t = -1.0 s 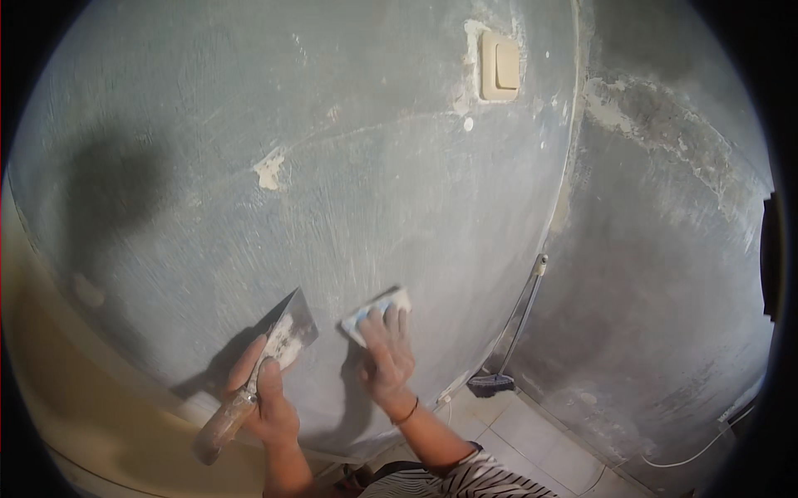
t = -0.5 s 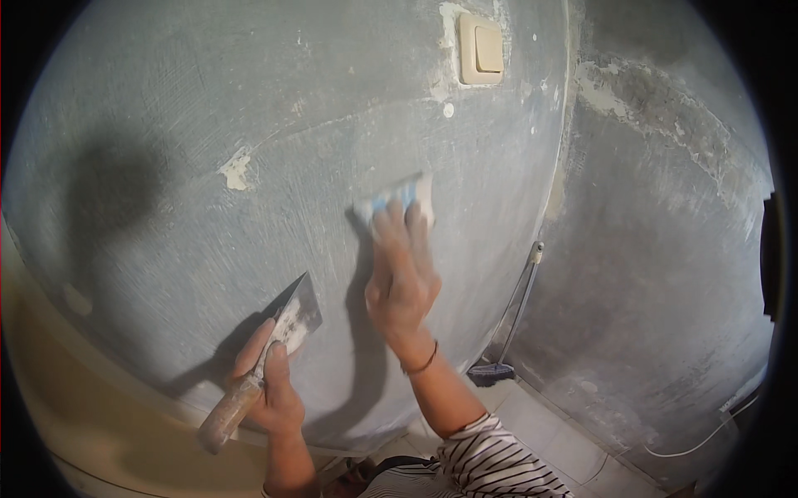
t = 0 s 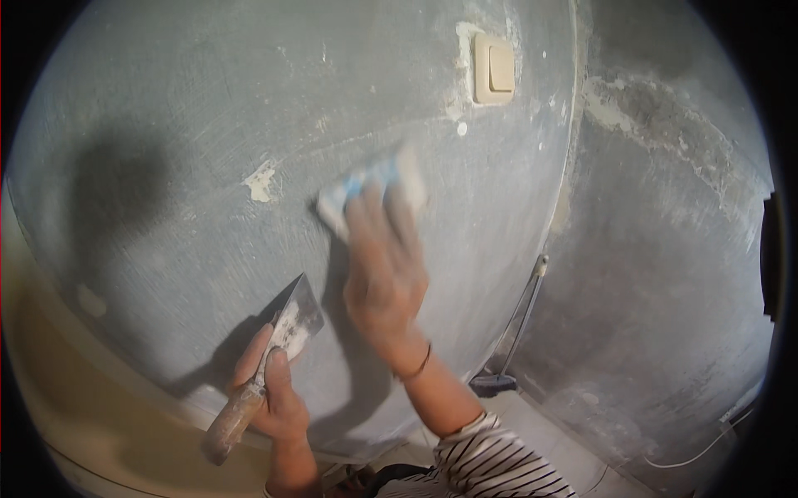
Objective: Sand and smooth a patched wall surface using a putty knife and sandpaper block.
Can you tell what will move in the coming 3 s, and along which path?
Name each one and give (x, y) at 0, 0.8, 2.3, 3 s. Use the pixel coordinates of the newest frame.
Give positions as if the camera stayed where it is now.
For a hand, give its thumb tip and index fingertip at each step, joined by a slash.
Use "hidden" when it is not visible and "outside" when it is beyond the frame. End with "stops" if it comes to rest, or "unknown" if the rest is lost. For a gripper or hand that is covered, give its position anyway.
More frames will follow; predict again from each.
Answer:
putty knife with wooden handle: (266, 364) (271, 394) (271, 387) (288, 381)
white and blue sandpaper block: (372, 189) (393, 177) (428, 221) (421, 268)
left hand: (275, 356)/(261, 333) (277, 380)/(264, 354) (280, 373)/(269, 338) (311, 356)/(299, 314)
right hand: (365, 252)/(355, 218) (376, 261)/(373, 220) (420, 264)/(426, 232) (437, 266)/(452, 231)

